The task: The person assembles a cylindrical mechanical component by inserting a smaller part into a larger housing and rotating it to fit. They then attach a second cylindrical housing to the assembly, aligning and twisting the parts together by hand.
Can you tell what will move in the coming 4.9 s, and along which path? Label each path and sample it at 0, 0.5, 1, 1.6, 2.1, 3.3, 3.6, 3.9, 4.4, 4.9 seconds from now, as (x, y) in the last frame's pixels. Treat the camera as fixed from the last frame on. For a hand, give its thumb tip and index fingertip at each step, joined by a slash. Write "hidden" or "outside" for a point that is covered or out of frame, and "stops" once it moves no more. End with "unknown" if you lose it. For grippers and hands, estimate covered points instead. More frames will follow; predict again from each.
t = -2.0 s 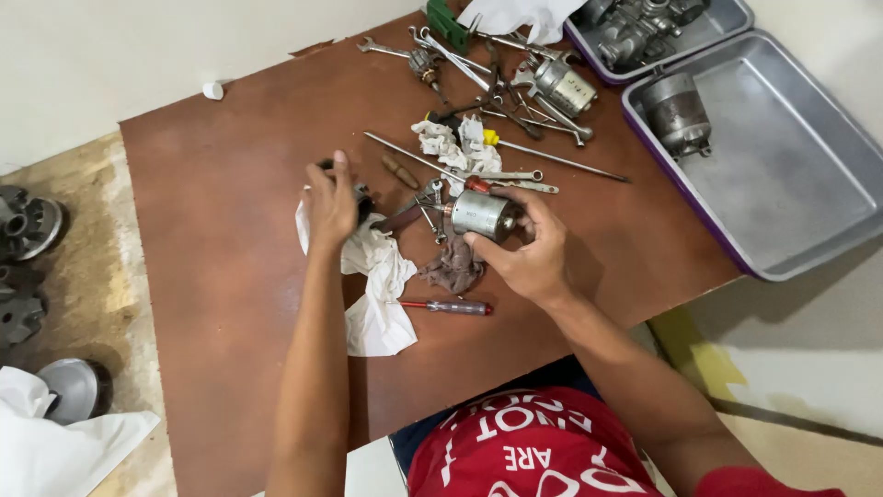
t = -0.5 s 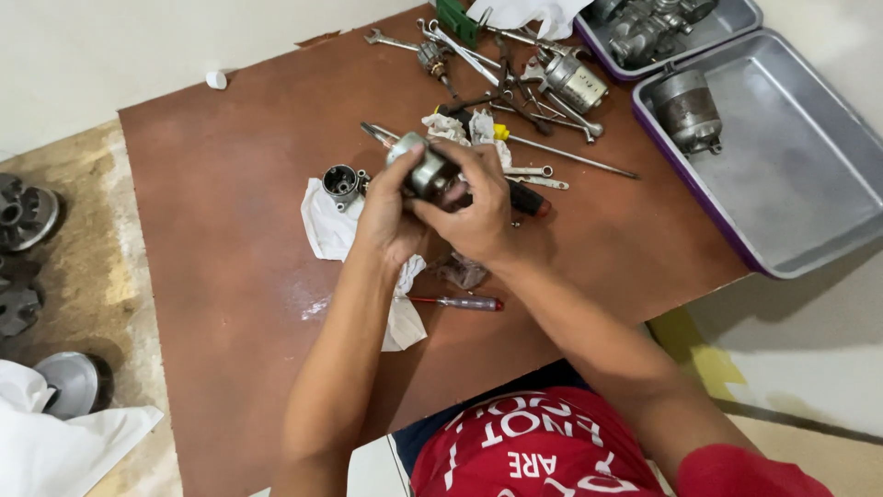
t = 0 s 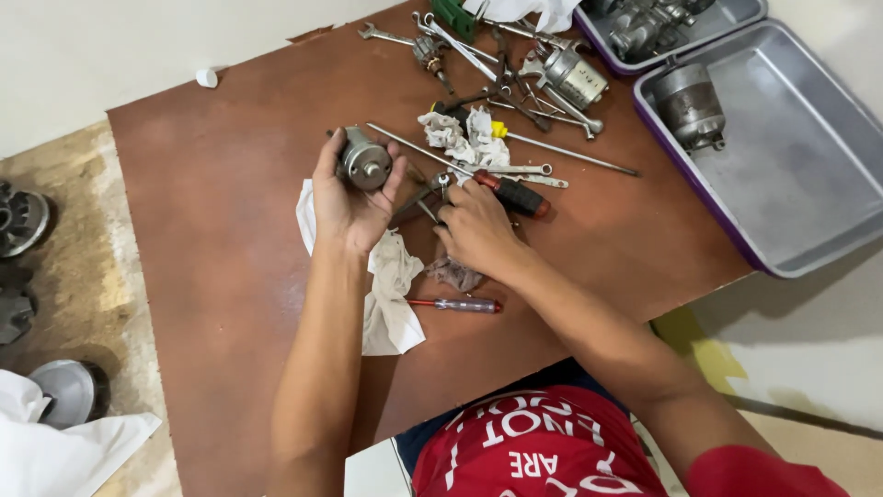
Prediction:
silver cylindrical motor housing with armature shaft: (363, 160) (377, 158) (398, 160) (427, 178) (434, 184) (446, 196) (444, 202) (441, 205) (436, 203) (434, 198)
long thin steel bolt: (430, 214) (431, 198) (416, 193) (442, 213) hidden hidden hidden hidden hidden hidden
left hand: (335, 126)/(362, 140) (346, 124)/(378, 138) (372, 128)/(404, 144) (372, 148)/(424, 140) (392, 153)/(426, 135) (409, 161)/(440, 153) (411, 161)/(445, 159) (414, 161)/(449, 160) (382, 152)/(420, 161) (372, 153)/(431, 158)
right hand: (438, 230)/(446, 221) (448, 213)/(451, 214) (430, 207)/(436, 208) (433, 212)/(441, 212) (443, 214)/(444, 220) (448, 228)/(460, 200) (442, 230)/(451, 206) (440, 231)/(452, 209) (443, 229)/(451, 201) (439, 231)/(454, 199)

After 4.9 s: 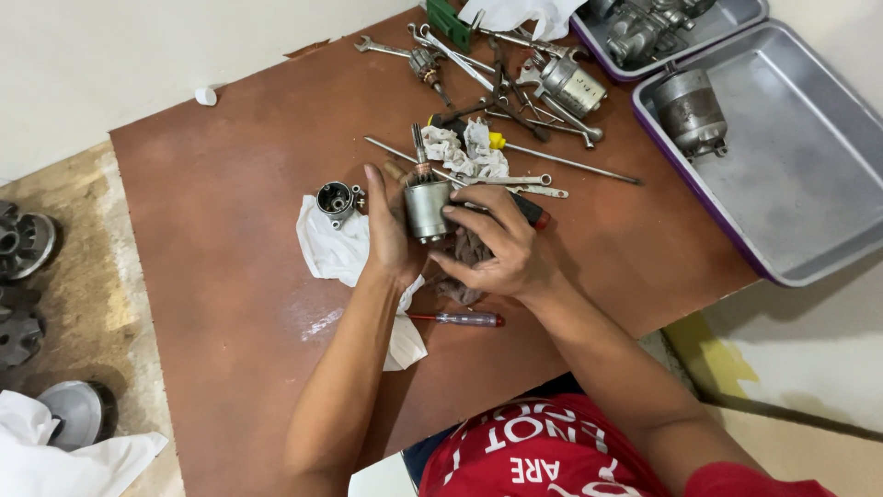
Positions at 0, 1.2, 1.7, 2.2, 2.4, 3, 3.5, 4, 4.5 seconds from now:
silver cylindrical motor housing with armature shaft: (428, 210) (431, 214) (437, 224) (440, 237) (445, 244) (448, 249) (448, 245) (444, 242) (460, 257)
left hand: (363, 168)/(426, 167) (403, 177)/(429, 174) (401, 192)/(426, 165) (409, 243)/(454, 227) (421, 249)/(460, 237) (433, 258)/(461, 240) (440, 260)/(462, 236) (423, 250)/(458, 232) (442, 254)/(478, 242)
right hand: (433, 244)/(445, 212) (436, 239)/(451, 211) (443, 254)/(460, 224) (448, 273)/(462, 259) (445, 271)/(468, 265) (448, 272)/(476, 270) (444, 273)/(475, 266) (441, 294)/(472, 265) (472, 258)/(456, 232)

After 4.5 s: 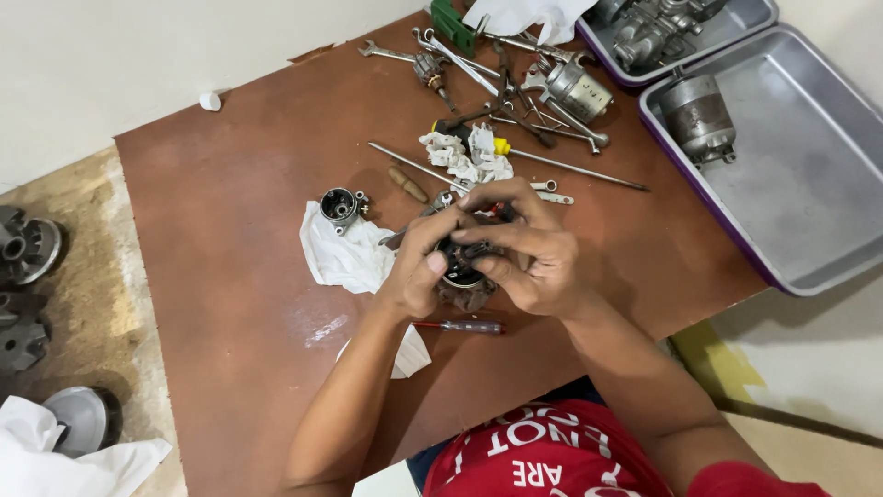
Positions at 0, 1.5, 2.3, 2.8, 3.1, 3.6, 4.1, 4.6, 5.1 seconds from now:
silver cylindrical motor housing with armature shaft: (462, 262) (468, 260) (469, 255) (440, 244) (420, 233) (369, 210) (374, 211) (382, 214) (397, 223)
long thin steel bolt: hidden hidden hidden hidden hidden hidden (475, 242) (441, 236) (436, 233)
left hand: (444, 259)/(482, 245) (440, 256)/(471, 248) (456, 251)/(470, 244) (372, 198)/(462, 177) (340, 187)/(444, 161) (299, 180)/(381, 153) (303, 182)/(383, 150) (311, 183)/(392, 155) (314, 186)/(400, 157)
right hand: (475, 263)/(458, 236) (465, 252)/(460, 235) (462, 240)/(458, 229) (491, 191)/(485, 163) (490, 186)/(488, 161) (515, 250)/(512, 241) (490, 252)/(498, 236) (457, 254)/(466, 251) (449, 246)/(455, 241)

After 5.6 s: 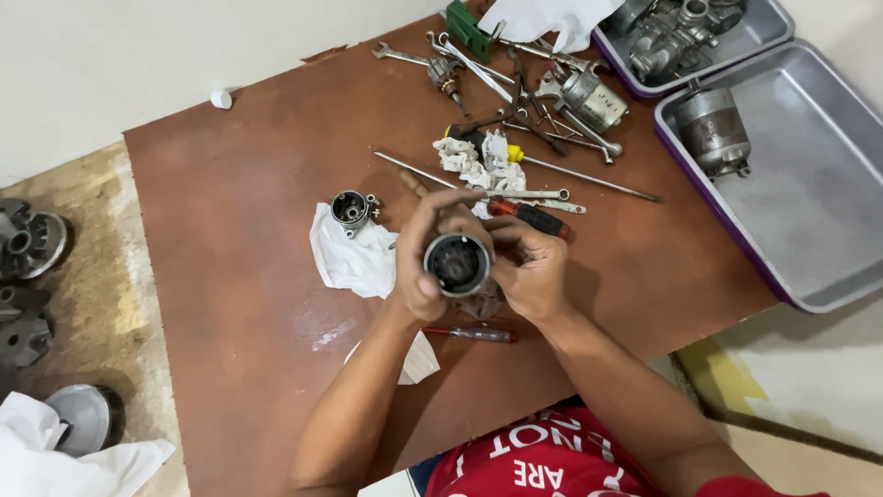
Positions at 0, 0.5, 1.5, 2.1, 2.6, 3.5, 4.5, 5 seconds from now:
silver cylindrical motor housing with armature shaft: (457, 262) (467, 284) (466, 281) (468, 280) (468, 280) (466, 278) (463, 268) (458, 262)
left hand: (420, 304)/(477, 192) (447, 343)/(486, 262) (432, 325)/(480, 258) (443, 322)/(487, 257) (435, 318)/(483, 255) (431, 311)/(484, 255) (440, 300)/(479, 245) (413, 273)/(471, 233)
right hand: (475, 247)/(481, 245) (477, 250)/(488, 255) (479, 257)/(481, 242) (494, 245)/(478, 247) (482, 263)/(479, 250) (484, 260)/(479, 245) (502, 255)/(492, 208) (508, 248)/(484, 201)

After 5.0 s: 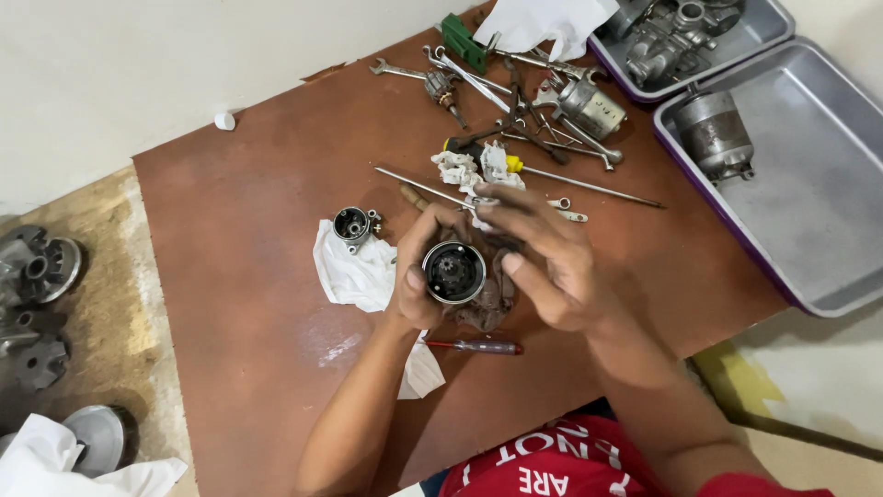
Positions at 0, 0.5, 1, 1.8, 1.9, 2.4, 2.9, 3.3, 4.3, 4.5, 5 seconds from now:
silver cylindrical motor housing with armature shaft: (454, 272) (468, 277) (465, 277) (460, 278) (454, 274) (424, 257) (432, 261) (435, 264) (433, 252) stops
left hand: (409, 285)/(468, 243) (425, 276)/(483, 248) (421, 269)/(484, 247) (404, 288)/(477, 236) (395, 278)/(475, 230) (344, 260)/(438, 202) (402, 303)/(427, 205) (425, 324)/(434, 212) (357, 232)/(444, 186) (361, 224)/(450, 189) (355, 220)/(444, 186)
right hand: (502, 257)/(477, 212) (487, 252)/(478, 251) (485, 254)/(475, 253) (476, 305)/(483, 229) (472, 298)/(480, 226) (442, 275)/(449, 210) (450, 266)/(449, 224) (464, 286)/(453, 220) (447, 280)/(451, 210) (442, 283)/(448, 217) (445, 284)/(453, 221)

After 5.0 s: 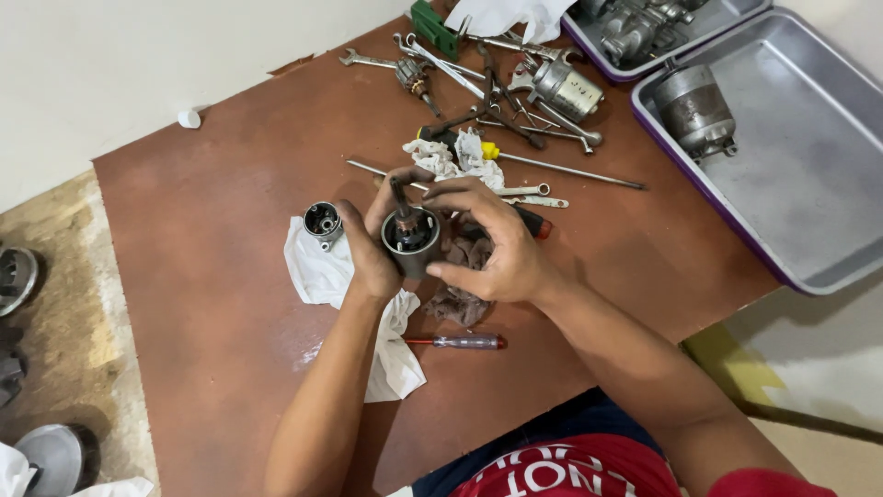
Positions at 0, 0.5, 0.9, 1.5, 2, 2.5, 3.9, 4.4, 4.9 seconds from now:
silver cylindrical motor housing with armature shaft: (411, 239) (397, 225) (410, 227) (402, 231) (408, 242) (415, 251) (429, 264) stops
left hand: (329, 207)/(422, 174) (301, 181)/(407, 172) (311, 189)/(422, 159) (314, 188)/(420, 163) (313, 199)/(421, 155) (356, 276)/(424, 153) (396, 268)/(456, 190) (396, 265)/(459, 189) (380, 271)/(456, 183)
right hand: (423, 269)/(428, 204) (413, 281)/(427, 189) (406, 266)/(444, 174) (423, 248)/(431, 189) (426, 257)/(434, 205) (455, 257)/(440, 224) (453, 244)/(442, 242) (456, 242)/(445, 241) (449, 255)/(446, 248)

